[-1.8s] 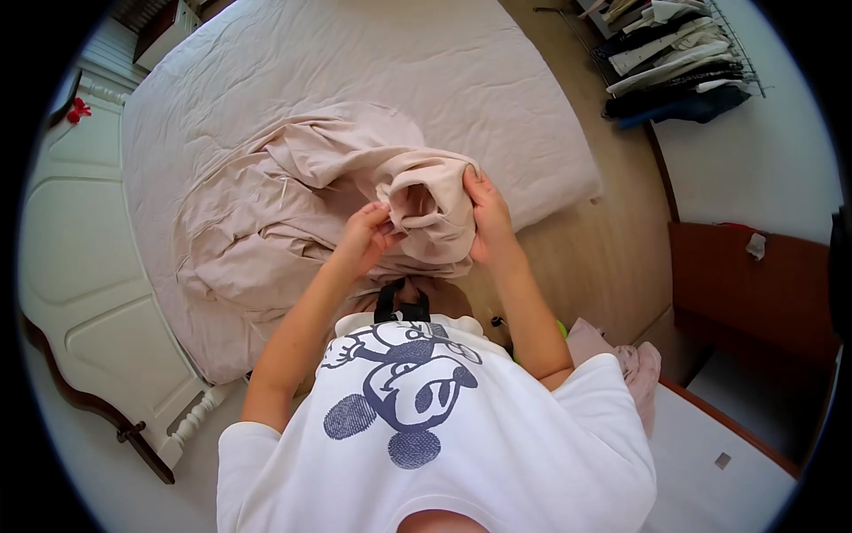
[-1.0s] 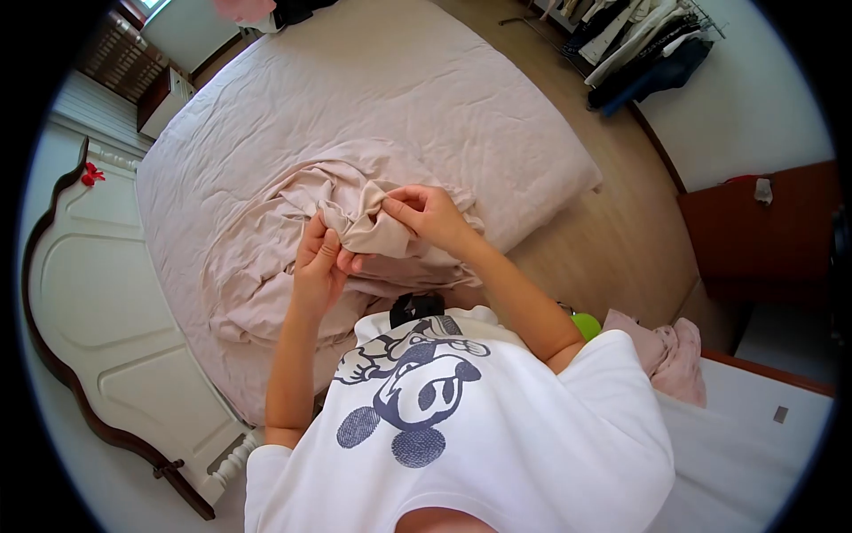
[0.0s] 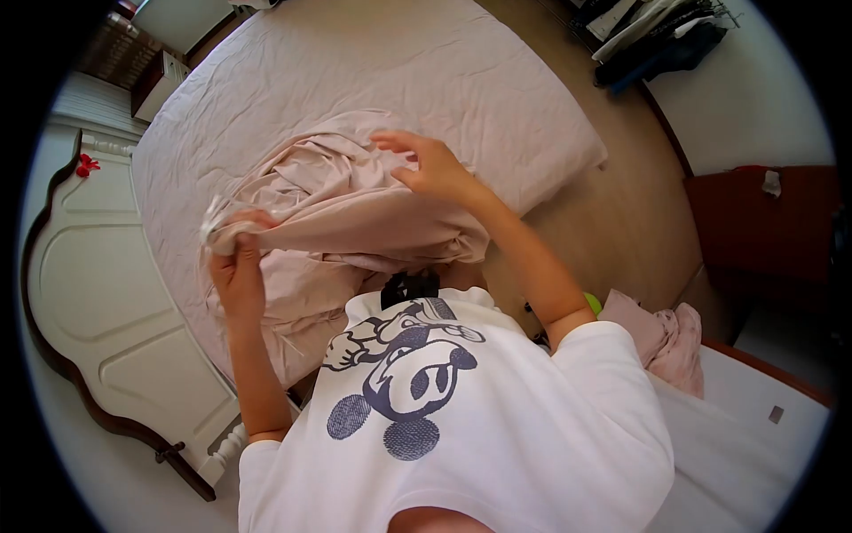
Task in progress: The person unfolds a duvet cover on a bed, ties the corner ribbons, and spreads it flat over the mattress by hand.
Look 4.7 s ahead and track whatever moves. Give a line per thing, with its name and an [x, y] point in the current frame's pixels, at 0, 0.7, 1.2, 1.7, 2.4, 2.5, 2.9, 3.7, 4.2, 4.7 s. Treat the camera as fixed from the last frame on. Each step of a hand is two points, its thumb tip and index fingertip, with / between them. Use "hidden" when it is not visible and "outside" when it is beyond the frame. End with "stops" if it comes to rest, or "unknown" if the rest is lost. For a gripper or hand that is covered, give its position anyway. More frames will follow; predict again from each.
pale pink duvet cover: [346, 220] [330, 219] [344, 192] [348, 188] [308, 195] [307, 198] [327, 205] [259, 248] [291, 200] [335, 215]
left hand: [246, 229]/[262, 229] [224, 307]/[223, 306] [393, 198]/[394, 205] [375, 220]/[378, 228] [341, 214]/[329, 210] [374, 198]/[360, 179] [311, 228]/[315, 221] [139, 334]/[134, 308] [117, 343]/[116, 327] [229, 342]/[234, 340]
right hand: [397, 173]/[379, 139] [427, 205]/[424, 193] [415, 197]/[413, 197] [396, 189]/[402, 191] [384, 165]/[373, 169] [390, 162]/[376, 166] [404, 184]/[396, 171] [361, 211]/[351, 198] [486, 97]/[472, 88] [486, 226]/[484, 226]

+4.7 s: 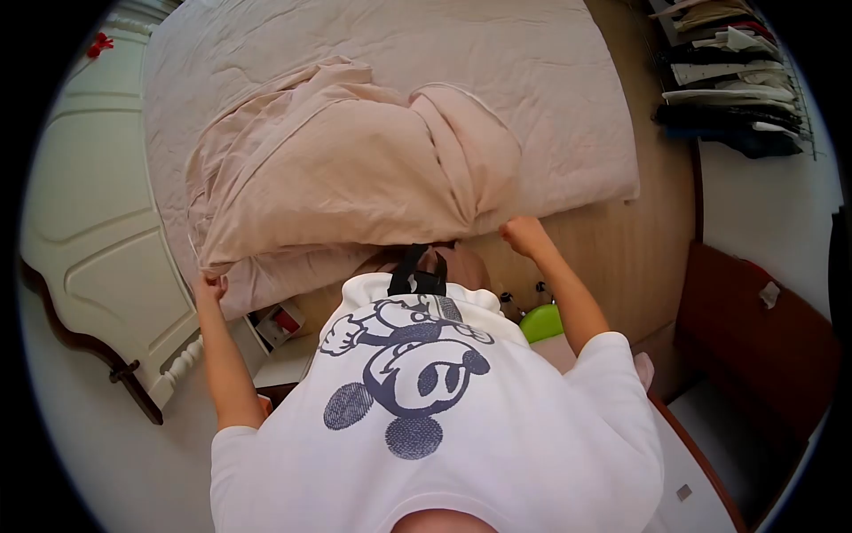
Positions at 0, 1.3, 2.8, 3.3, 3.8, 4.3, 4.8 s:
pale pink duvet cover: [353, 167] [356, 138] [308, 176] [311, 227] [275, 232] [278, 230] [295, 230]
left hand: [203, 269]/[209, 267] [387, 142]/[382, 141] [407, 201]/[392, 174] [441, 245]/[445, 232] [342, 236]/[358, 234] [313, 236]/[327, 233] [304, 236]/[310, 242]
right hand: [507, 236]/[505, 235] [411, 119]/[411, 113] [440, 185]/[423, 181] [456, 241]/[441, 207] [467, 205]/[479, 182] [392, 264]/[395, 244] [398, 253]/[400, 253]

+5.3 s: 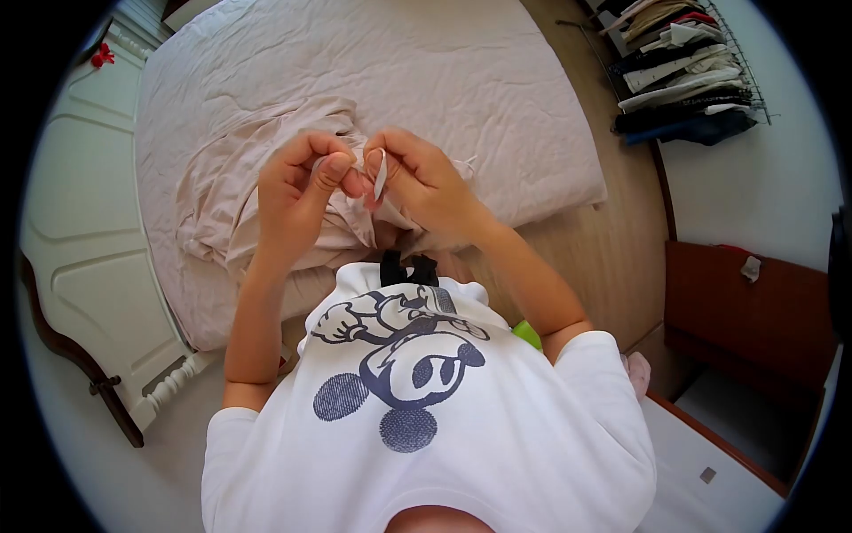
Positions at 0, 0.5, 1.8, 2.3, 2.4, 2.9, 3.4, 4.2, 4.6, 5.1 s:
pale pink duvet cover: [286, 173] [333, 159] [342, 159] [358, 148] [365, 145] [365, 157] [357, 113] [376, 136] [362, 128] [369, 143]
left hand: [347, 163]/[349, 159] [358, 201]/[354, 196] [278, 198]/[276, 200] [357, 67]/[358, 65] [345, 129]/[335, 123] [351, 222]/[347, 220] [274, 37]/[267, 37] [254, 186]/[258, 190] [379, 163]/[369, 162] [330, 193]/[329, 175]
right hand: [376, 157]/[374, 172] [705, 35]/[696, 29] [388, 198]/[386, 175] [484, 49]/[476, 49] [513, 61]/[512, 62] [409, 182]/[415, 187] [415, 77]/[418, 77] [577, 158]/[578, 157] [386, 149]/[387, 157] [451, 109]/[443, 122]

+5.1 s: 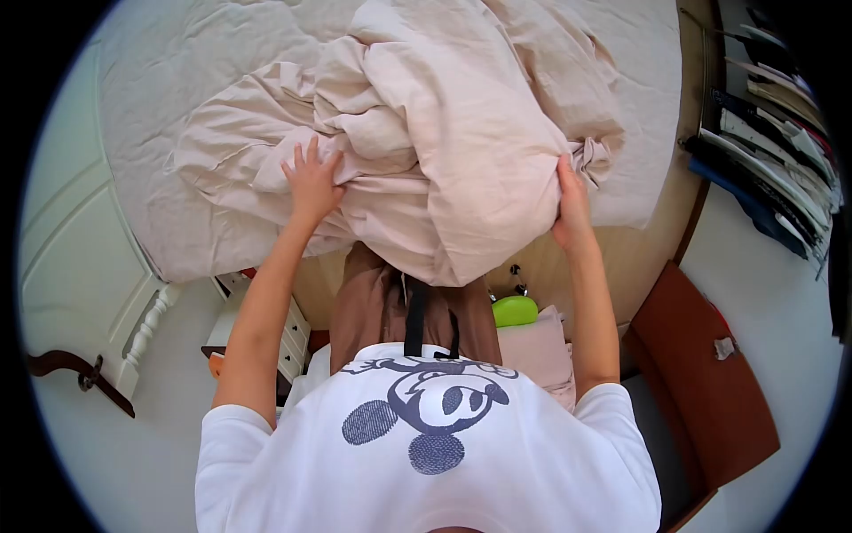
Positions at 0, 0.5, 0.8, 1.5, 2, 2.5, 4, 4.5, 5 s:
pale pink duvet cover: [413, 133] [431, 132] [410, 135] [411, 83] [408, 106] [385, 109] [432, 74] [450, 80] [536, 117]
left hand: [337, 178]/[340, 152] [282, 236]/[282, 211] [77, 244]/[83, 228] [358, 174]/[317, 137] [146, 167]/[159, 156] [111, 121]/[124, 105] [279, 43]/[271, 34] [438, 137]/[411, 97] [425, 109]/[419, 124]
right hand: [565, 153]/[539, 152] [584, 146]/[586, 145] [488, 126]/[490, 129] [475, 138]/[500, 135] [434, 238]/[428, 240] [597, 105]/[585, 107] [531, 82]/[556, 64] [548, 127]/[548, 122] [721, 223]/[709, 210]

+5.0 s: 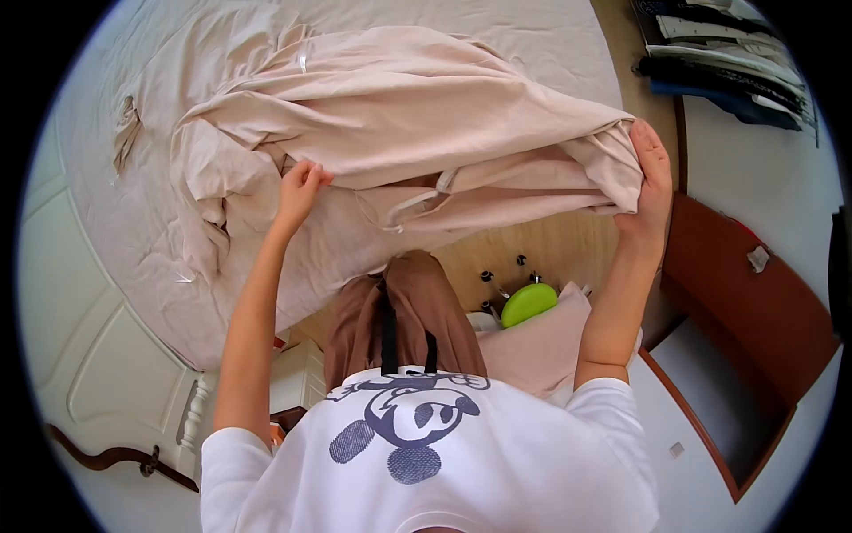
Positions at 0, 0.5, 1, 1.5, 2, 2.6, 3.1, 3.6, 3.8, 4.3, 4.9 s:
pale pink duvet cover: [379, 133] [369, 161] [351, 209] [333, 337] [364, 426] [372, 440] [316, 502] [352, 444] [358, 465] [339, 462] [308, 468]
left hand: [319, 165]/[323, 178] [341, 244]/[367, 237] [208, 324]/[228, 293] [365, 363]/[314, 326] [361, 359]/[348, 337] [290, 353]/[294, 336] outside [426, 429]/[438, 423] [466, 484]/[481, 487] [442, 464]/[447, 464] outside
right hand: [627, 129]/[606, 122] [400, 300]/[397, 287] [402, 246]/[387, 239] [352, 368]/[320, 372] outside unknown

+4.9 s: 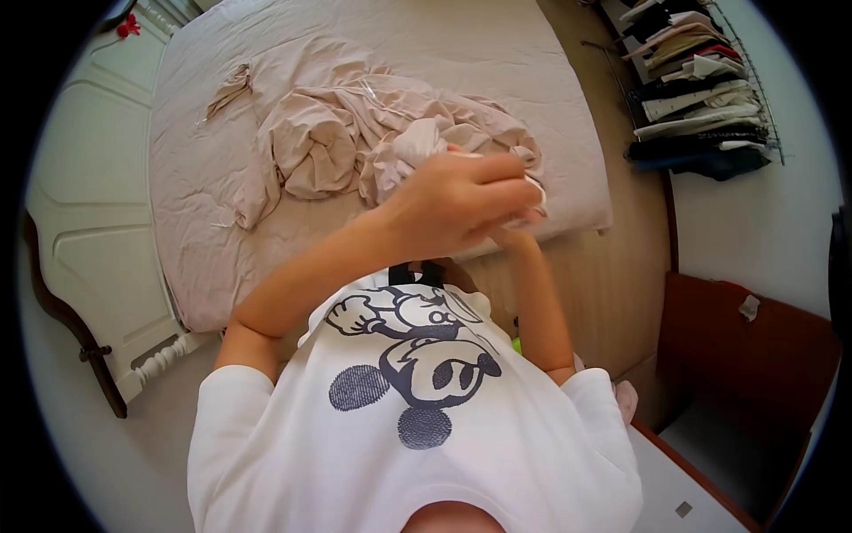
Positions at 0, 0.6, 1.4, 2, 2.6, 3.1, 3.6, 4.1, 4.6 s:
pale pink duvet cover: [366, 140] [419, 129] [440, 116] [443, 110] [422, 127] [437, 126] [439, 152] [363, 262] [412, 296]
left hand: [512, 203]/[528, 196] [383, 184]/[381, 177] [422, 122]/[433, 111] [390, 163]/[385, 153] [273, 177]/[270, 168] [462, 154]/[448, 156] [384, 181]/[388, 180] [219, 528]/[205, 512] [262, 429]/[263, 402]
right hand: [461, 204]/[462, 167] [690, 180]/[686, 173] [500, 175]/[508, 172] [496, 136]/[517, 125] [493, 160]/[506, 145] [471, 184]/[466, 172] [457, 248]/[452, 241] [503, 189]/[483, 175] [474, 227]/[460, 231]

